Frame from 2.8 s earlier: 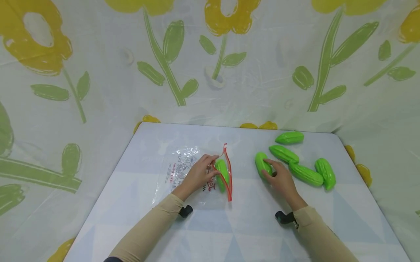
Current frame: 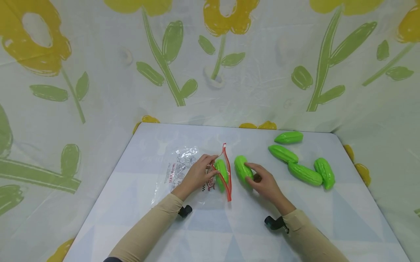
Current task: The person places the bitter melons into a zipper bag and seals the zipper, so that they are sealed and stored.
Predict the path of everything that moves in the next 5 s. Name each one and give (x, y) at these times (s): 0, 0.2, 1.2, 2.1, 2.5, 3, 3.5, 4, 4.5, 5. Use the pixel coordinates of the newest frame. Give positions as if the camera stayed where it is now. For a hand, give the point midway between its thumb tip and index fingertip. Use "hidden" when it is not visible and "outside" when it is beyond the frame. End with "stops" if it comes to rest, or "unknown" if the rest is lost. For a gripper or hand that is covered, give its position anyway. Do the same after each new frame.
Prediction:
green bitter melon: (221, 175) (221, 175) (221, 175) (221, 175) (221, 175) (217, 178) (216, 178) stops
green bitter melon: (243, 171) (240, 173) (233, 176) (230, 173) (228, 173) (228, 173) stops
right hand: (244, 172) (240, 174) (232, 177) (229, 173) (230, 172) (229, 173) (228, 172) stops

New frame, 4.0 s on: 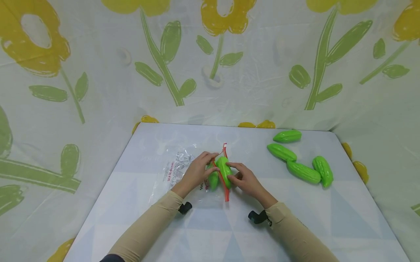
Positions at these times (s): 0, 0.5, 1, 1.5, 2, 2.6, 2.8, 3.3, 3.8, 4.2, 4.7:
right hand: (225, 171) (225, 172) (224, 172) (224, 172) (223, 172) (224, 173) (225, 172) (231, 172) (241, 173) (249, 173) (262, 175)

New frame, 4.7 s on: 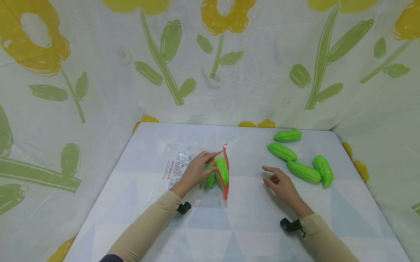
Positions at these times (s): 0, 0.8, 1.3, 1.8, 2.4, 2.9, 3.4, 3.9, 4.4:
green bitter melon: (304, 172) (304, 172) (304, 171) (304, 170) (301, 169) (287, 171) (279, 172) (275, 173) (273, 173)
right hand: (262, 174) (285, 173) (303, 171) (310, 172) (304, 172) (290, 173) (279, 174) (273, 174) (271, 176)

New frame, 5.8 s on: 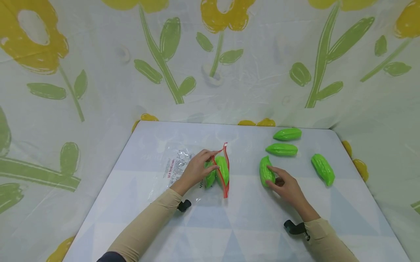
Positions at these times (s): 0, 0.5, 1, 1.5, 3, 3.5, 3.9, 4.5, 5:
green bitter melon: (210, 175) (210, 175) (210, 175) (210, 175) (206, 177) (201, 180) stops
green bitter melon: (222, 170) (222, 170) (222, 170) (222, 170) (222, 170) (213, 175) stops
green bitter melon: (267, 172) (265, 173) (262, 172) (254, 173) (235, 177) (230, 178) (230, 177) (229, 170) (231, 167)
right hand: (267, 175) (265, 175) (262, 175) (255, 177) (235, 182) (231, 182) (229, 180) (230, 173) (233, 172)

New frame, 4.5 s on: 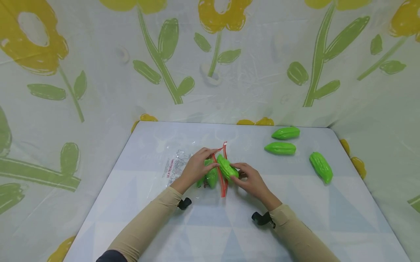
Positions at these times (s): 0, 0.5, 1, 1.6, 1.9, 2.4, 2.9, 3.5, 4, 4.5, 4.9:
right hand: (229, 172) (232, 171) (231, 170) (225, 172) (224, 173) (223, 173) (224, 174) (232, 172) (246, 171) (263, 167) (276, 167)

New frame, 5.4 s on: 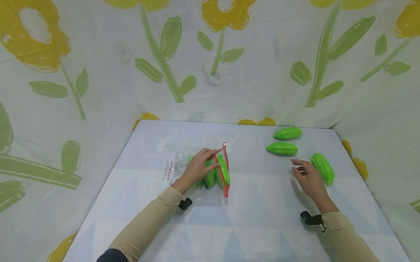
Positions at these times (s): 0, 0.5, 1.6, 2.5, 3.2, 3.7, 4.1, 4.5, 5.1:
green bitter melon: (324, 168) (324, 168) (322, 167) (311, 171) (288, 174) (279, 173) (276, 173) (274, 173) (271, 174)
right hand: (292, 165) (306, 164) (325, 168) (312, 172) (287, 173) (279, 173) (276, 173) (274, 174) (272, 174)

